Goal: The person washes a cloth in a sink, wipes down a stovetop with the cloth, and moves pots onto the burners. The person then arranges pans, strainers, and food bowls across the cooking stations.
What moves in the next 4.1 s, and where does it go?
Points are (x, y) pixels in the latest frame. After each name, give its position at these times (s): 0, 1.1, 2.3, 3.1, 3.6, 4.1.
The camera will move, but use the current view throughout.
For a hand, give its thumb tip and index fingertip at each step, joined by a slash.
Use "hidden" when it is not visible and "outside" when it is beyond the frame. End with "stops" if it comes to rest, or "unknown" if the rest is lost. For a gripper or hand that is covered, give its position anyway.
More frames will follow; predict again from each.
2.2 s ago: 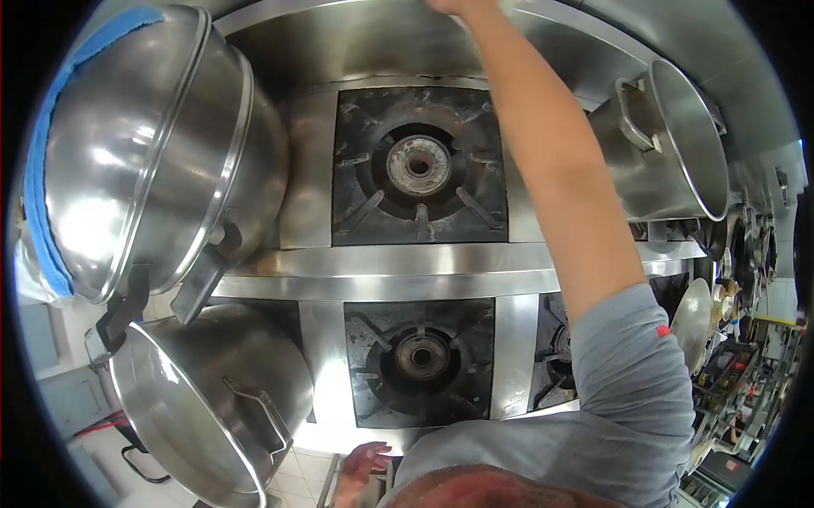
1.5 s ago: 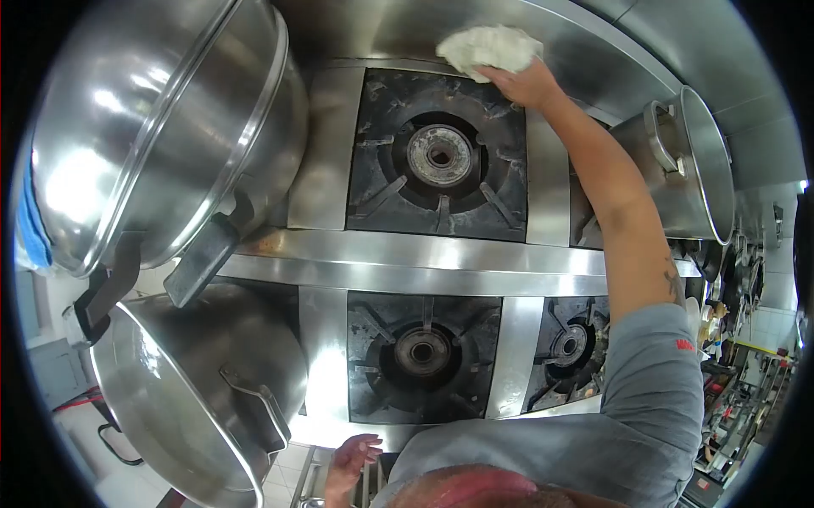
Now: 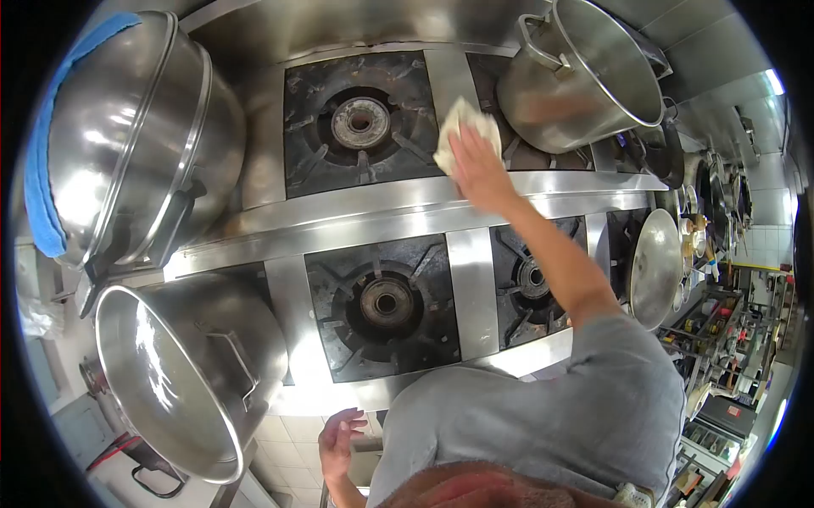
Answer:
off-white cloth: (467, 132) (583, 194) (628, 216) (530, 253) (430, 208) (587, 216)
left hand: (344, 421)/(352, 412) (408, 430)/(406, 417) (499, 403)/(487, 396) (442, 447)/(442, 436) (413, 452)/(415, 438) (407, 447)/(408, 435)
right hand: (454, 155)/(453, 127) (567, 198)/(577, 183) (632, 210)/(629, 210) (562, 241)/(560, 228) (436, 234)/(417, 221) (578, 215)/(578, 211)

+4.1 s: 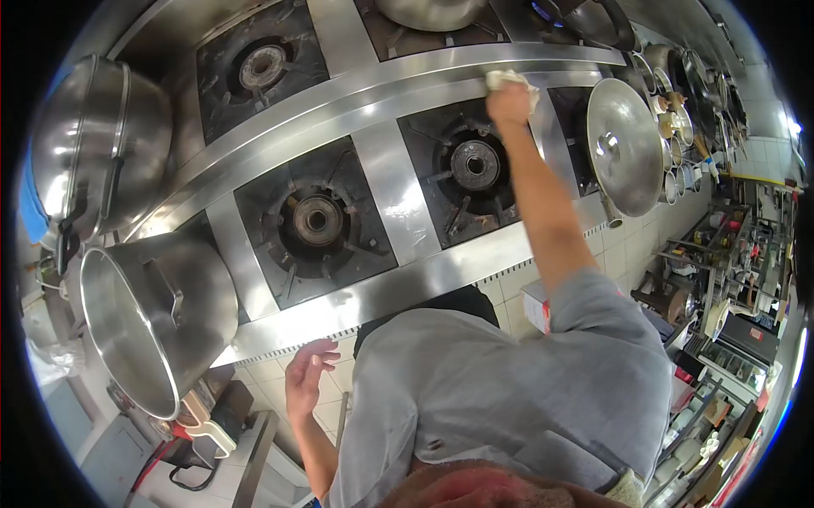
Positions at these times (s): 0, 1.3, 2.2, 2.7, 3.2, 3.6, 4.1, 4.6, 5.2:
off-white cloth: (514, 89) (471, 78) (200, 134) (251, 136) (298, 115) (261, 128) (463, 53) (333, 11) (345, 50)
left hand: (317, 355)/(328, 346) (308, 365)/(317, 351) (283, 393)/(293, 379) (277, 390)/(289, 377) (285, 388)/(296, 377) (299, 368)/(311, 357) (298, 364)/(312, 353) (292, 347)/(308, 338) (280, 299)/(298, 294)
right hand: (502, 89)/(503, 87) (474, 69)/(479, 68) (190, 157)/(185, 146) (248, 160)/(228, 162) (298, 134)/(282, 129) (255, 151)/(236, 146) (471, 62)/(468, 40) (323, 27)/(319, 17) (340, 66)/(322, 52)

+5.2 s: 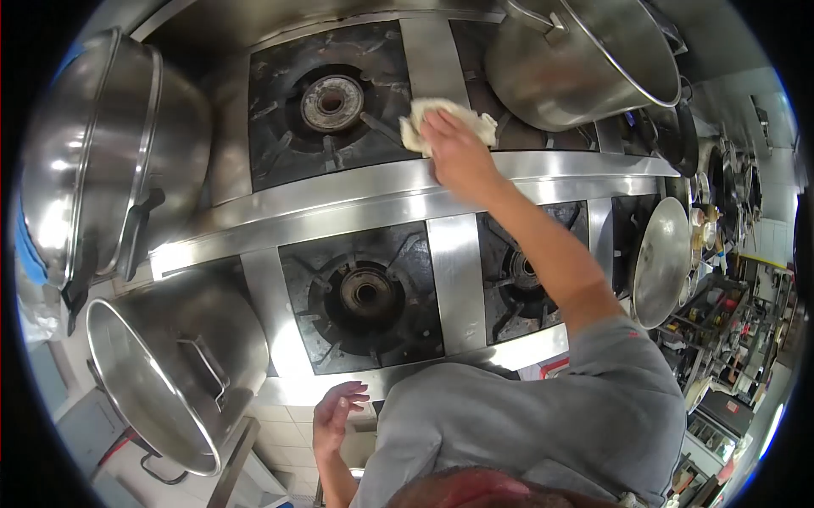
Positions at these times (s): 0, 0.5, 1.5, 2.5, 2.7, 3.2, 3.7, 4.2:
off-white cloth: (446, 126) (430, 49) (464, 380) (542, 350) stops
left hand: (345, 399)/(355, 386) (342, 418)/(352, 402) (356, 491)/(364, 476) outside (147, 459)/(154, 449) (120, 373)/(125, 362) (131, 381)/(136, 373) (141, 404)/(146, 392)
right hand: (443, 152)/(425, 126) (420, 64)/(411, 52) (459, 401)/(452, 393) (445, 429)/(448, 420) (352, 446)/(355, 440) (213, 385)/(228, 391) (197, 364)/(222, 383) (203, 345)/(206, 342)

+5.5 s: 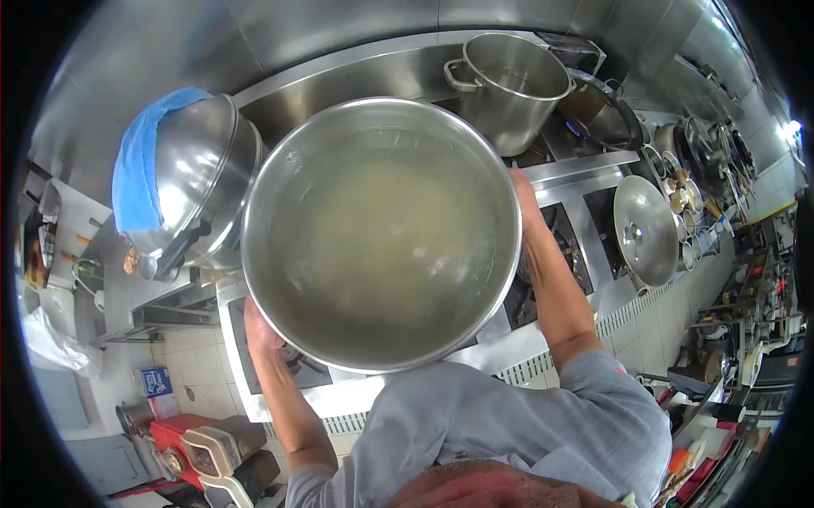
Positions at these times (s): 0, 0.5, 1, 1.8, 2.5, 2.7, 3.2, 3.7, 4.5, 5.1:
large steel stockpot of broth: (382, 235) (385, 192) (382, 162) (379, 161) (382, 158) (381, 156) (374, 155) stops
left hand: (258, 280)/(276, 280) (272, 229)/(283, 230) (275, 198)/(286, 193) (291, 216)/(288, 207) (305, 229)/(279, 213) (301, 225)/(280, 217) (293, 214)/(285, 224) (286, 199)/(285, 211) (282, 195)/(283, 207) (272, 184)/(282, 201)
right hand: (489, 176)/(483, 183) (478, 142)/(477, 140) (484, 108)/(470, 110) (490, 99)/(476, 102) (487, 97)/(473, 100) (485, 96)/(471, 100) (476, 94)/(462, 97) (468, 90)/(453, 93) (461, 94)/(452, 98) (473, 107)/(476, 105)

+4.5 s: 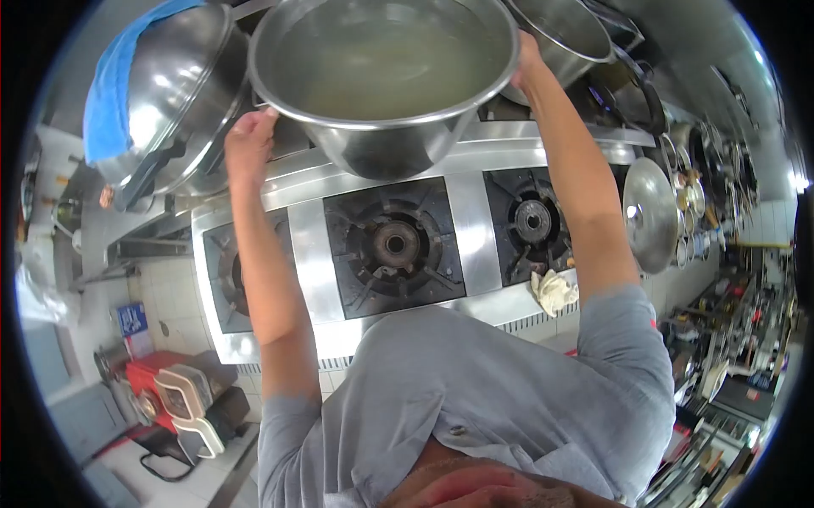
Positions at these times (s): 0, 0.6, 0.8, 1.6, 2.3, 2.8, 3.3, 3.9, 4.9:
off-white cloth: (553, 292) (553, 292) (553, 292) (553, 292) (553, 292) (553, 292) (553, 292) (435, 247) (258, 78)
large steel stockpot of broth: (384, 70) (387, 70) (384, 65) (379, 56) (377, 58) (373, 50) (373, 73) (373, 73) (376, 51)
left hand: (271, 109)/(271, 124) (262, 96)/(271, 116) (259, 94)/(271, 112) (255, 81)/(270, 99) (258, 71)/(267, 89) (259, 64)/(266, 77) (315, 204)/(318, 202) (441, 271)/(441, 255) (253, 79)/(263, 73)
right hand: (497, 29)/(485, 31) (504, 46)/(506, 46) (502, 42)/(502, 38) (493, 32)/(490, 36) (495, 22)/(491, 34) (492, 12)/(482, 29) (564, 217)/(573, 220) (441, 284)/(443, 260) (488, 34)/(490, 44)

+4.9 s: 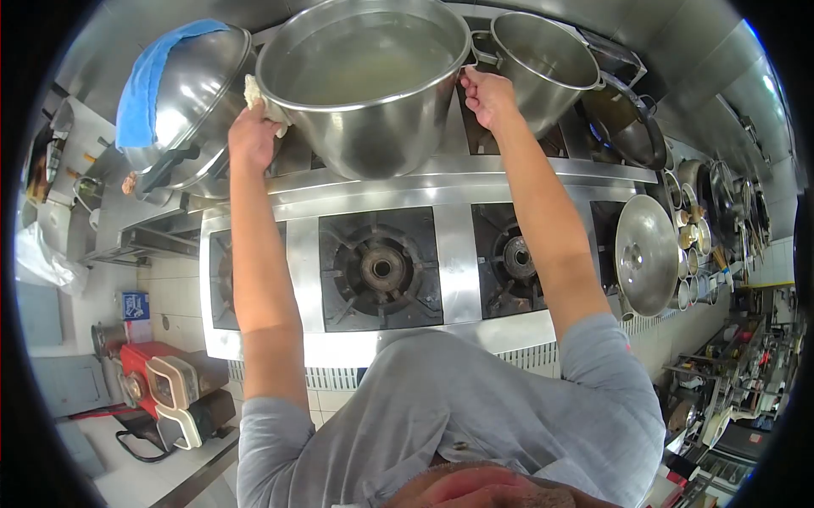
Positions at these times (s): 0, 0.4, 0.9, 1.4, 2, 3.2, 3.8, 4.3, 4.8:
off-white cloth: (261, 102) (266, 100) (265, 90) (263, 87) (264, 93) (262, 88) stops
large steel stockpot of broth: (365, 84) (365, 92) (363, 90) (360, 89) (354, 65) (355, 94) (354, 87) stops
left hand: (259, 101)/(268, 97) (253, 96)/(267, 87) (254, 86)/(264, 77) (254, 83)/(264, 76) (260, 95)/(267, 88) (253, 84)/(260, 78) stops
right hand: (467, 67)/(468, 77) (467, 64)/(467, 71) (458, 54)/(457, 61) (456, 52)/(456, 59) (454, 50)/(455, 58) (456, 46)/(452, 48) stops

